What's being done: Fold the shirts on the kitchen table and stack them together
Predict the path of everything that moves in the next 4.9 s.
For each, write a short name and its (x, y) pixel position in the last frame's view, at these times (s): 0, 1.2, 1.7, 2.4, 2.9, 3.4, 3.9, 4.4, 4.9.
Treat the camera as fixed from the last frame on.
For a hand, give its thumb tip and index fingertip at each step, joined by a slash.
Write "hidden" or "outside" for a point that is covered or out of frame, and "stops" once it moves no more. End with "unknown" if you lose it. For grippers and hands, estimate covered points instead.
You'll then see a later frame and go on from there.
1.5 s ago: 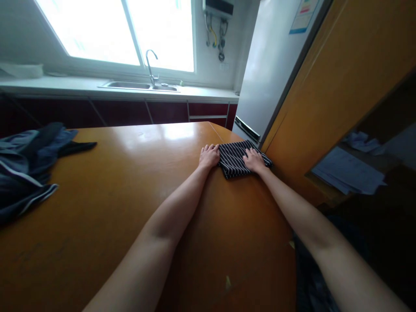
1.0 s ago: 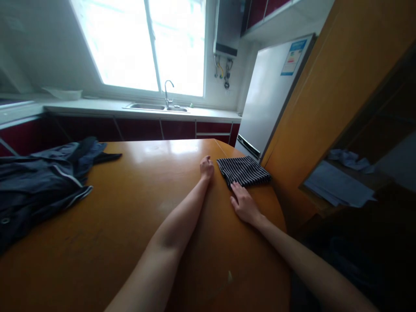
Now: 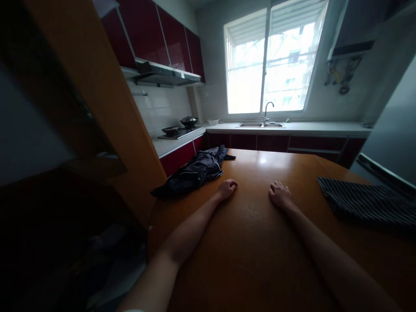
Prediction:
gray polo shirt with white-trimmed black collar: (207, 165) (207, 167) (206, 167) (207, 175) (208, 175) (200, 171) (201, 170) (211, 177) (226, 188)
left hand: (234, 186)/(238, 186) (204, 174)/(204, 172) (202, 171)/(203, 173) (233, 181)/(232, 172) (231, 172)/(234, 172) (163, 169)/(154, 164) (196, 190)/(202, 183) (221, 188)/(222, 182) (226, 193)/(229, 190)
right hand: (270, 190)/(270, 186) (271, 193)/(269, 188) (271, 193)/(269, 188) (270, 192)/(268, 188) (270, 192)/(268, 189) (261, 193)/(258, 190) (259, 195)/(256, 191) (237, 211)/(238, 191) (248, 196)/(244, 191)

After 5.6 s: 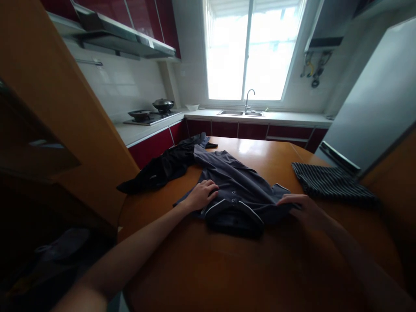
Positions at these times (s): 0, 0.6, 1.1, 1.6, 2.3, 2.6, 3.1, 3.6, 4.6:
gray polo shirt with white-trimmed black collar: (235, 184) (233, 190) (232, 208) (228, 211) (241, 207) (242, 207) (243, 201) (242, 199) (244, 191)
left hand: (218, 193)/(220, 190) (210, 191)/(212, 187) (208, 183)/(208, 184) (208, 159)/(206, 154) (215, 147)/(216, 145) (217, 147)/(219, 146) (244, 159)/(244, 154) (238, 160)/(238, 155) (198, 192)/(209, 176)
right hand: (285, 211)/(278, 210) (283, 205)/(275, 203) (284, 206)/(283, 211) (232, 174)/(231, 174) (274, 156)/(275, 157) (276, 154)/(274, 154) (246, 159)/(246, 155) (256, 157)/(258, 152) (261, 193)/(259, 184)

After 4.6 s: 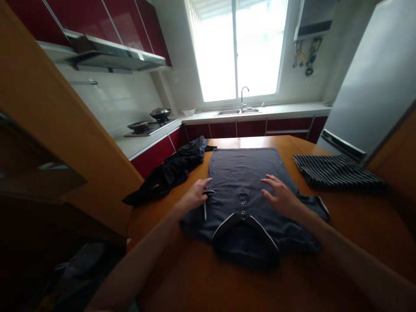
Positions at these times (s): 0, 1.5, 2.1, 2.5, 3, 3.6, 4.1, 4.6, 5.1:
left hand: (201, 196)/(210, 180) (285, 261)/(287, 255) (281, 259)/(287, 255) (279, 254)/(286, 257) (284, 259)/(290, 260) (297, 279)/(296, 273) (244, 201)/(252, 199) (230, 217)/(237, 209) (208, 247)/(212, 238)
right hand: (263, 191)/(260, 182) (318, 211)/(321, 209) (318, 193)/(321, 188) (320, 197)/(322, 189) (328, 206)/(332, 202) (279, 200)/(273, 188) (264, 216)/(262, 200) (266, 212)/(262, 205) (253, 270)/(254, 269)

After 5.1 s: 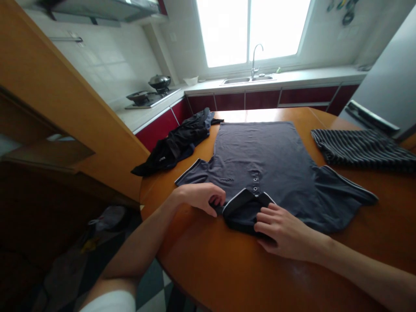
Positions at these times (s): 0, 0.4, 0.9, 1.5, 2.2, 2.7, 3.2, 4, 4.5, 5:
left hand: (216, 216)/(220, 208) (212, 205)/(217, 210) (214, 204)/(215, 206) (217, 204)/(217, 207) (210, 209)/(212, 213) (214, 213)/(215, 214) (222, 205)/(214, 208) (236, 214)/(244, 208) (240, 187)/(245, 183) unknown
right hand: (260, 237)/(262, 236) (261, 234)/(263, 235) (260, 230)/(263, 235) (257, 230)/(254, 231) (235, 222)/(225, 219) (236, 229)/(223, 223) (228, 232)/(230, 237) (284, 218)/(273, 210) (273, 203)/(269, 204) (267, 193)/(257, 184)

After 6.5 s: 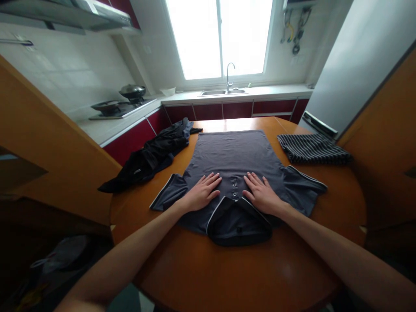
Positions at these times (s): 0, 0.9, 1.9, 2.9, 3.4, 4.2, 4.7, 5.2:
left hand: (220, 192)/(223, 179) (214, 164)/(212, 156) (225, 140)/(224, 136) (208, 147)/(205, 141) (184, 173)/(182, 168) (179, 174)/(176, 174) (193, 167)/(196, 166) (191, 171)/(192, 172)
right hand: (245, 191)/(244, 177) (254, 166)/(254, 157) (240, 138)/(241, 134) (234, 142)/(234, 138) (218, 179)/(216, 171) (219, 178)/(217, 171) (215, 176)/(210, 171) (213, 198)/(208, 194)

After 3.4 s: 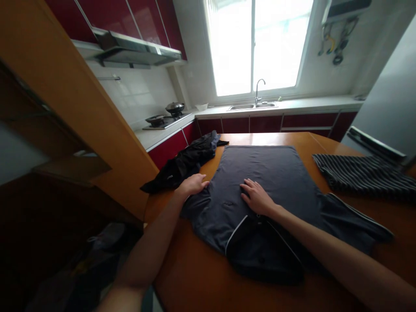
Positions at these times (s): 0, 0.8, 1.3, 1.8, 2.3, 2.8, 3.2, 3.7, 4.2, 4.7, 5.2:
left hand: (209, 183)/(208, 178) (205, 184)/(202, 183) (218, 179)/(221, 178) (216, 182)/(216, 183) (217, 184)/(215, 185) (216, 181)/(218, 179) (232, 194)/(232, 183) (213, 179)/(218, 180) (207, 180)/(211, 181) (210, 178)/(214, 179) (232, 197)/(232, 182)
right hand: (242, 195)/(240, 185) (243, 194)/(241, 186) (239, 191)/(234, 185) (235, 215)/(231, 209) (237, 208)/(233, 210) (239, 206)/(235, 208) (239, 202)/(233, 204) (237, 206)/(230, 203) stops

